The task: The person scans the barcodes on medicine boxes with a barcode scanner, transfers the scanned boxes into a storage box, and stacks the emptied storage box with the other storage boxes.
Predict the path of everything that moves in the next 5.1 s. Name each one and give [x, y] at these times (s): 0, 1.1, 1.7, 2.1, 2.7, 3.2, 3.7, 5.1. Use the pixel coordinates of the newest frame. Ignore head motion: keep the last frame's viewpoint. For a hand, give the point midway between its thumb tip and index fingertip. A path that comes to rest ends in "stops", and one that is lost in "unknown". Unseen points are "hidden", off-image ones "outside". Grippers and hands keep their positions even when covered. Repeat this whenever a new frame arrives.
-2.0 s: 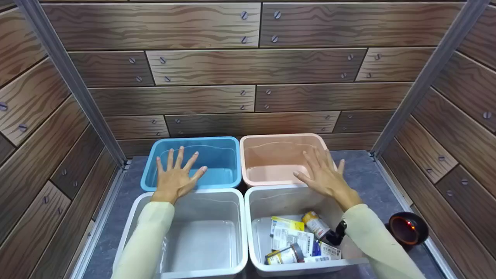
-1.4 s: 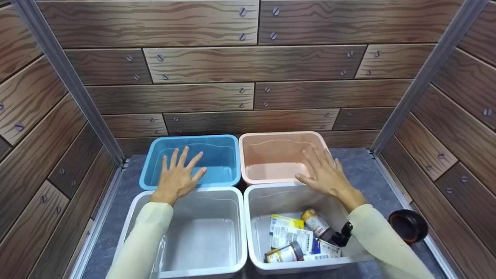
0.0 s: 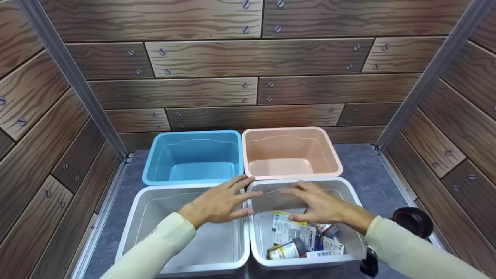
pill bottle with yellow-white label and grey cap: [286, 250] [284, 250] [285, 248] [291, 224] [311, 205] [335, 197] [358, 203] [407, 246]
left hand: [264, 204] [264, 225] unknown
right hand: [290, 206] [296, 250] [299, 246] [300, 222] [321, 205] [348, 201] [372, 206] [423, 246]

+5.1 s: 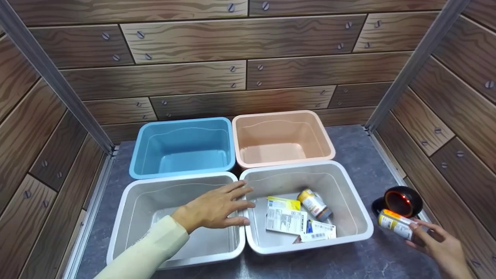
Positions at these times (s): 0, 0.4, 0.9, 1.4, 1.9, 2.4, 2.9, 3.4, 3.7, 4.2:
pill bottle with yellow-white label and grey cap: [398, 225] [400, 219] [392, 208] [364, 165] [327, 137] [294, 133] [276, 147] [256, 155] stops
right hand: [413, 223] [414, 221] [403, 208] [374, 165] [338, 137] [304, 133] [286, 145] [293, 141] [289, 154] [288, 203]

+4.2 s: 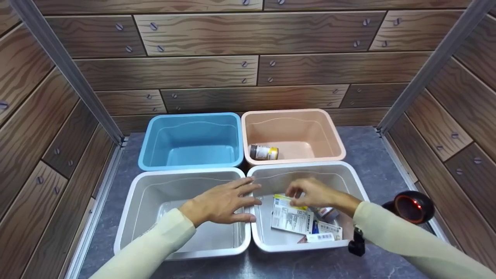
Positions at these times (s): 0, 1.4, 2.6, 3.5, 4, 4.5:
white medicine box with black print: [293, 219] [296, 192] [391, 186] [388, 204] [373, 151] [302, 118]
right hand: [295, 202] [306, 195] [405, 187] [401, 209] [387, 156] [317, 121]

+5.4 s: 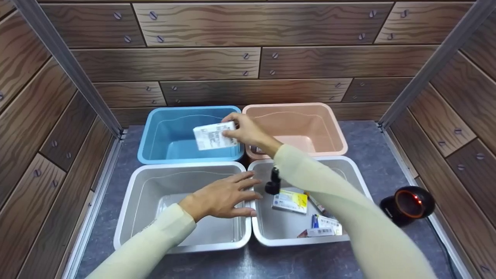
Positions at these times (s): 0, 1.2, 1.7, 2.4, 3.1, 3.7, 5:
white medicine box with black print: [215, 136] [220, 150] stops
yellow and white medicine box: [291, 201] [291, 201] [291, 201] [289, 202] [289, 205] [294, 193] [393, 198]
right hand: [231, 133] [242, 151] [292, 180] [302, 208] [304, 209] [303, 190] [402, 194]

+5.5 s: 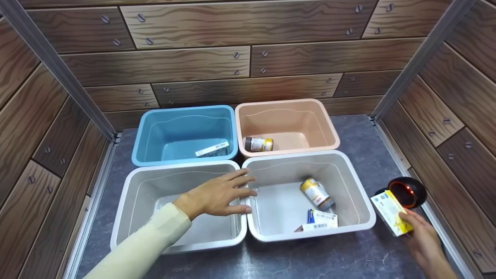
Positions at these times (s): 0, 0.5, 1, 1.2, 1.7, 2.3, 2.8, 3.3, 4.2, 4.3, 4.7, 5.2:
yellow and white medicine box: [392, 212] [389, 188] [349, 141] [319, 128] [249, 108] [199, 129] [203, 139] [170, 148] stops
right hand: [401, 210] [400, 187] [360, 142] [331, 129] [263, 112] [213, 129] [217, 144] [247, 149] [319, 189] [320, 192] [316, 205] [317, 210]

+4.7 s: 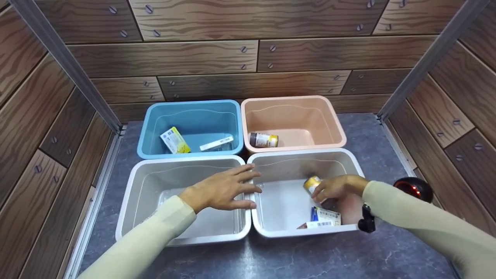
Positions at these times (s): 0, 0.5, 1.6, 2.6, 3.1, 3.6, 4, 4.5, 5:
pill bottle with orange-white label and grey cap: [317, 189] [313, 191] [330, 173] [389, 179] [398, 184] [411, 200] [411, 209] [402, 170] [357, 124]
right hand: [320, 203] [320, 208] [337, 172] [398, 180] [407, 193] [421, 205] [421, 212] [410, 174] [366, 127]

